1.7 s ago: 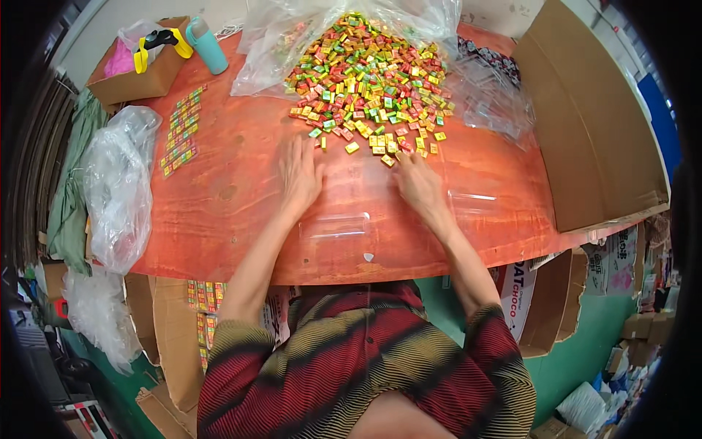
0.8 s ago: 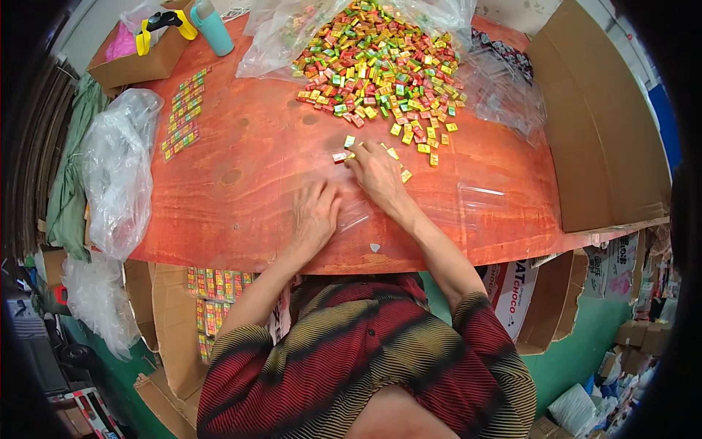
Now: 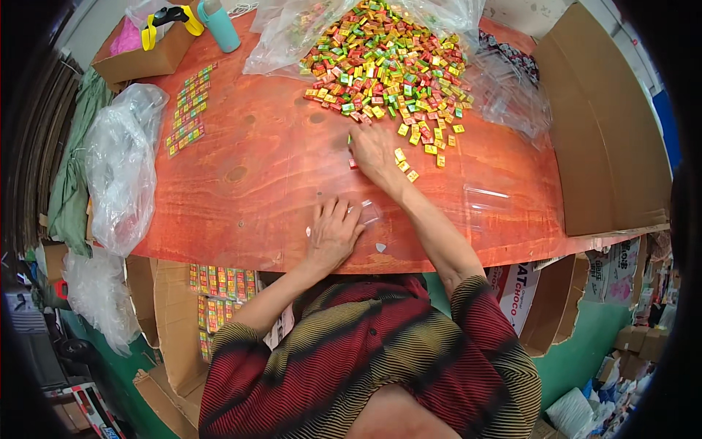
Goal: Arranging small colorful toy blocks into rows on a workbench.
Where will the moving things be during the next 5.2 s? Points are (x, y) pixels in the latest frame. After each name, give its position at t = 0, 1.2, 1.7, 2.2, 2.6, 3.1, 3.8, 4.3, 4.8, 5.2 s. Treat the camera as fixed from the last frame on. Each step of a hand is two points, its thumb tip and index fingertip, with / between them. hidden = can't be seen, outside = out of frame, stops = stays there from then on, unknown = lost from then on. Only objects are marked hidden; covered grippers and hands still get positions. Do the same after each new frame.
clear plastic tray: (362, 217) (344, 229) stops
green toy block: (350, 140) (338, 172) (335, 174) hidden hidden hidden hidden hidden hidden hidden
red toy block: (352, 162) (352, 162) (340, 173) (335, 173) hidden hidden hidden hidden hidden hidden
yellow toy block: (363, 147) (363, 147) (363, 147) (360, 148) (366, 164) (374, 175) (357, 180) (359, 175) (366, 172) hidden
left hand: (361, 223)/(358, 203) (343, 182)/(349, 164) (340, 182)/(348, 159) (355, 183)/(357, 156) (362, 181)/(361, 169) (372, 186)/(369, 165) (355, 188)/(355, 175) (356, 184)/(357, 169) (366, 183)/(367, 167) (355, 180)/(354, 165)
right hand: (354, 143)/(358, 138) (372, 177)/(367, 165) (363, 180)/(358, 163) (368, 156)/(367, 149) (376, 174)/(377, 167) (404, 175)/(416, 171) (371, 187)/(375, 177) (397, 164)/(396, 153) (428, 132)/(432, 127) (363, 168)/(369, 159)

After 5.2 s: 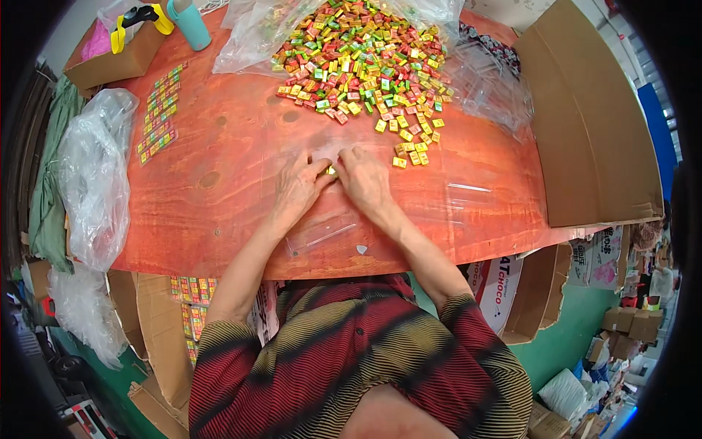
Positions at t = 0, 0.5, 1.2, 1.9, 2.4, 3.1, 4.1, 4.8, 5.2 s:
yellow toy block: hidden hidden hidden hidden hidden hidden (325, 176) (314, 226) (314, 227)
red toy block: hidden (341, 177) (336, 172) (341, 171) (341, 171) (341, 171) (341, 175) (332, 221) (327, 224)
yellow toy block: hidden hidden hidden (356, 173) (356, 168) (356, 168) hidden hidden (335, 221)
green toy block: hidden hidden hidden hidden (366, 101) (365, 163) hidden hidden hidden
left hand: (333, 178)/(331, 164) (327, 180)/(326, 164) (324, 187)/(322, 171) (328, 178)/(328, 162) (331, 179)/(331, 163) (332, 179)/(331, 162) (323, 186)/(326, 166) (317, 241)/(312, 221) (320, 257)/(305, 227)
right hand: (341, 166)/(347, 156) (359, 179)/(363, 171) (342, 178)/(349, 173) (358, 185)/(359, 165) (368, 111)/(372, 104) (367, 173)/(365, 152) (351, 186)/(346, 168) (347, 228)/(337, 209) (334, 267)/(340, 222)

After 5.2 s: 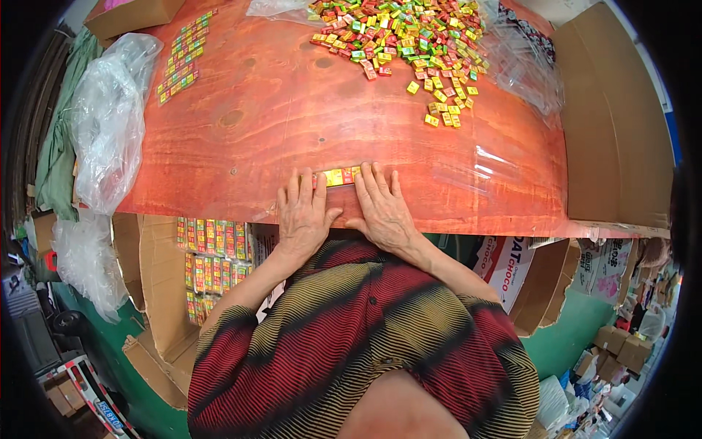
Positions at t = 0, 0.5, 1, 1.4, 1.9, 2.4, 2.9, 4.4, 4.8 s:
clear plastic tray: (338, 178) (304, 165) (272, 148) (265, 149) stops
clear plastic tray: hidden (448, 186) (390, 158) (398, 174) (398, 174) (384, 173) (367, 171) stops
yellow toy block: (335, 177) hidden hidden hidden (266, 147) stops
red toy block: (348, 175) hidden hidden hidden (275, 148) stops
yellow toy block: (356, 173) (316, 166) (286, 148) stops
green toy block: hidden (326, 167) (295, 149) stops
left hand: (336, 210)/(324, 177) (314, 186)/(311, 155) (279, 152)/(273, 128) (340, 67)/(332, 43) (376, 97)/(383, 81) (376, 178)/(382, 159) (352, 107)/(352, 92) (315, 124)/(321, 97) (329, 116)/(336, 102)
right hand: (349, 223)/(361, 176) (430, 179)/(435, 165) (404, 160)/(412, 141) (415, 102)/(423, 87) (395, 81)/(389, 67) (395, 132)/(393, 119) (397, 117)/(391, 107) (336, 117)/(339, 104) (356, 129)/(361, 116)

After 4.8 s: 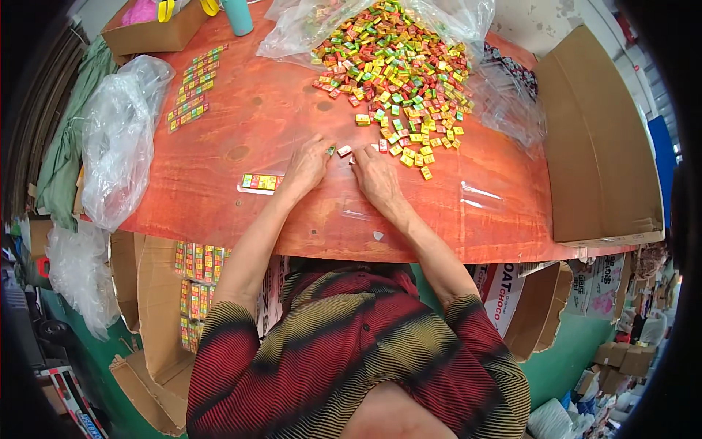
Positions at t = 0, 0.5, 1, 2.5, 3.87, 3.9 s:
red toy block: (344, 150) (350, 156) (355, 163) hidden hidden hidden
left hand: (328, 157)/(334, 143) (341, 161)/(346, 149) (363, 176)/(367, 154) stops
right hand: (353, 169)/(358, 157) (356, 167)/(363, 156) (390, 157)/(398, 151) (406, 174)/(409, 162) (377, 178)/(380, 156) (377, 178)/(379, 157)

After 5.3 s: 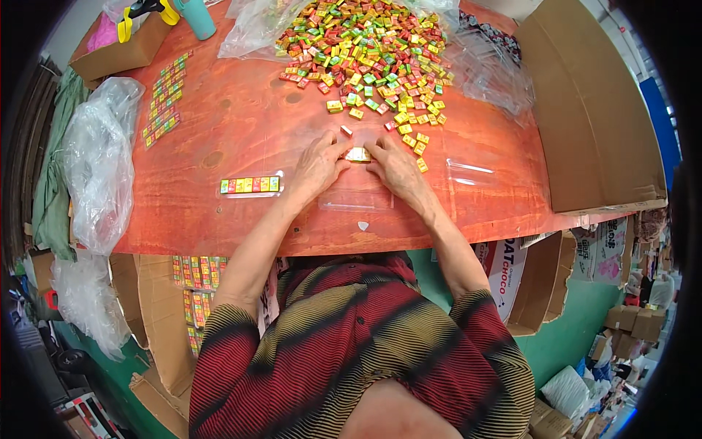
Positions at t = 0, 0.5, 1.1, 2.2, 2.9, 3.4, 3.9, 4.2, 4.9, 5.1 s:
clear plastic tray: (355, 201) (355, 201) (352, 200) (218, 199) stops
clear plastic tray: (469, 173) (469, 173) (469, 173) (470, 181) (395, 195) (390, 191) (377, 192) (359, 187) (337, 174) (337, 175)
clear plastic tray: hidden hidden hidden hidden (479, 98) (458, 142) (417, 190) (418, 193) (406, 199) (407, 199)
clear plastic tray: hidden hidden hidden hidden hidden (465, 129) (478, 156) stops
left hand: (350, 166)/(353, 146) (348, 208)/(345, 188) (354, 232)/(342, 194) (239, 196)/(228, 168) (357, 234)/(354, 197) (350, 229)/(349, 196) (345, 223)/(347, 204) (328, 212)/(328, 196) (313, 194)/(313, 180) (314, 194)/(314, 181)
right hand: (373, 171)/(370, 145) (377, 212)/(377, 191) (367, 239)/(380, 195) (460, 189)/(465, 175) (474, 101)/(478, 75) (468, 151)/(470, 133) (422, 208)/(433, 177) (427, 211)/(429, 195) (416, 213)/(417, 206) (415, 215)/(416, 207)

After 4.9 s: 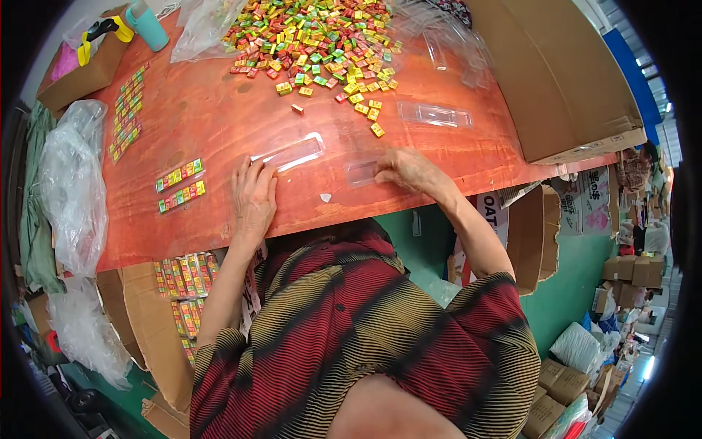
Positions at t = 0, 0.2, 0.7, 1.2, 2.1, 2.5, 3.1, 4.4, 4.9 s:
clear plastic tray: (371, 170) (372, 170) (370, 167) (365, 149) (358, 142) (365, 142) (373, 172) (385, 176) (386, 175)
clear plastic tray: (434, 115) (434, 115) (434, 115) (434, 115) (434, 115) (434, 115) (434, 115) (425, 134) (422, 133)
left hand: (276, 180)/(273, 166) (277, 179)/(275, 167) (271, 180)/(270, 170) (273, 181)/(271, 172) (348, 201)/(345, 176) (363, 180)/(373, 158) (340, 191)/(341, 167) (367, 186)/(369, 172) (366, 185)/(370, 172)
right hand: (382, 183)/(382, 176) (382, 185)/(382, 177) (382, 178)/(379, 173) (377, 163)/(381, 160) (376, 149)/(381, 147) (383, 140)/(383, 149) (414, 147)/(411, 137) (428, 149)/(428, 146) (432, 139)/(431, 135)

